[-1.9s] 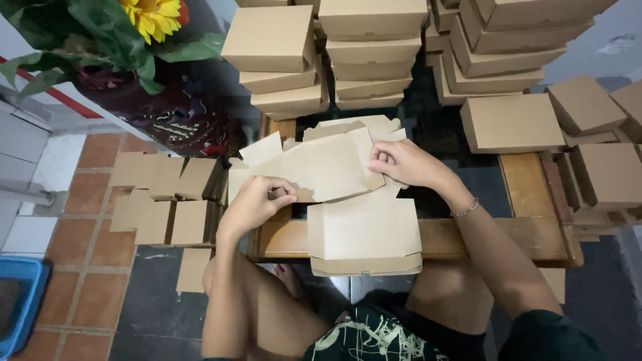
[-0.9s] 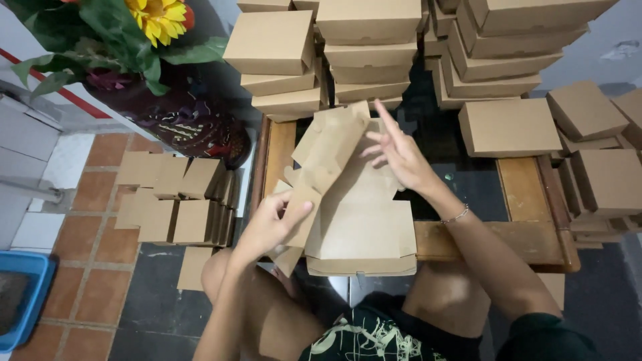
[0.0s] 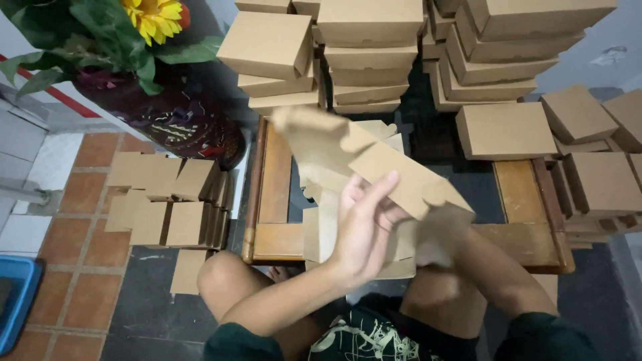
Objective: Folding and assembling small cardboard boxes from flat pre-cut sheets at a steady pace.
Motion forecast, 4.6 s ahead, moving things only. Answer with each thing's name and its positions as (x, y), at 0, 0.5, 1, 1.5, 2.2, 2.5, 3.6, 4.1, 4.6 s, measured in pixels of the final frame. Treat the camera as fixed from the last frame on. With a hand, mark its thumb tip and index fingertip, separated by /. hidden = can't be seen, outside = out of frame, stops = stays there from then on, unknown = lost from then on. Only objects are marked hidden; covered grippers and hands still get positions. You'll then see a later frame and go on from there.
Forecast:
pre-cut brown cardboard box sheet: (366, 165) (354, 161) (315, 152) (314, 151) (322, 159) (324, 155) stops
left hand: (394, 174)/(391, 168) (383, 157)/(384, 160) (345, 140)/(346, 142) (354, 136)/(358, 149) (373, 157)/(376, 149) (366, 153)/(363, 144) (363, 156)/(360, 159) (363, 153)/(359, 157) (362, 151)/(357, 148)
right hand: (359, 159)/(340, 162) (373, 150)/(360, 159) (391, 139)/(381, 139) (378, 154)/(374, 120) (376, 146)/(373, 123) (372, 147)/(371, 126) (370, 148)/(383, 137) (372, 147)/(386, 138) (372, 141)/(379, 126)

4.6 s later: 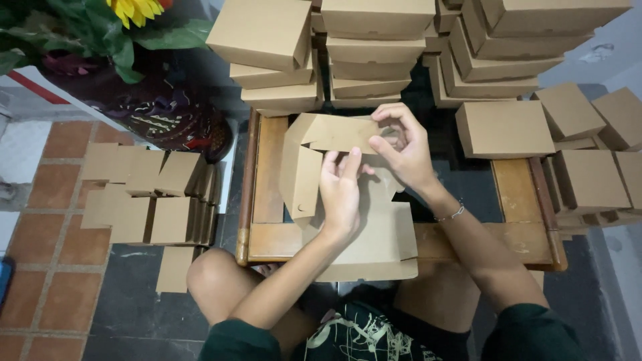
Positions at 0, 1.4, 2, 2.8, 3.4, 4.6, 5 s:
pre-cut brown cardboard box sheet: (319, 148) (319, 134) (321, 135) (319, 132) (321, 136) (322, 137) (310, 170)
left hand: (358, 147)/(352, 143) (360, 138)/(363, 132) (361, 139)/(364, 130) (361, 141)/(362, 131) (361, 139)/(360, 129) (365, 139)/(359, 130) (402, 179)/(391, 129)
right hand: (368, 136)/(376, 119) (371, 154)/(375, 116) (371, 152)/(376, 117) (369, 153)/(378, 114) (369, 152)/(373, 118) (365, 159)/(374, 120) (397, 124)/(402, 102)

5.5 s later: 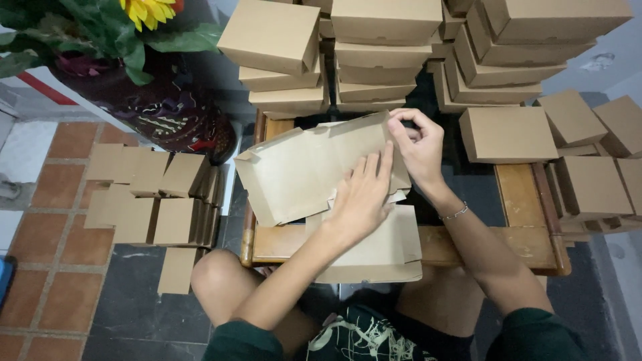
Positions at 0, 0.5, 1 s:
left hand: (388, 209)/(386, 143) (374, 175)/(374, 137) (368, 158)/(378, 134)
right hand: (392, 120)/(391, 124) (386, 126)/(374, 124) (381, 130)/(372, 120)

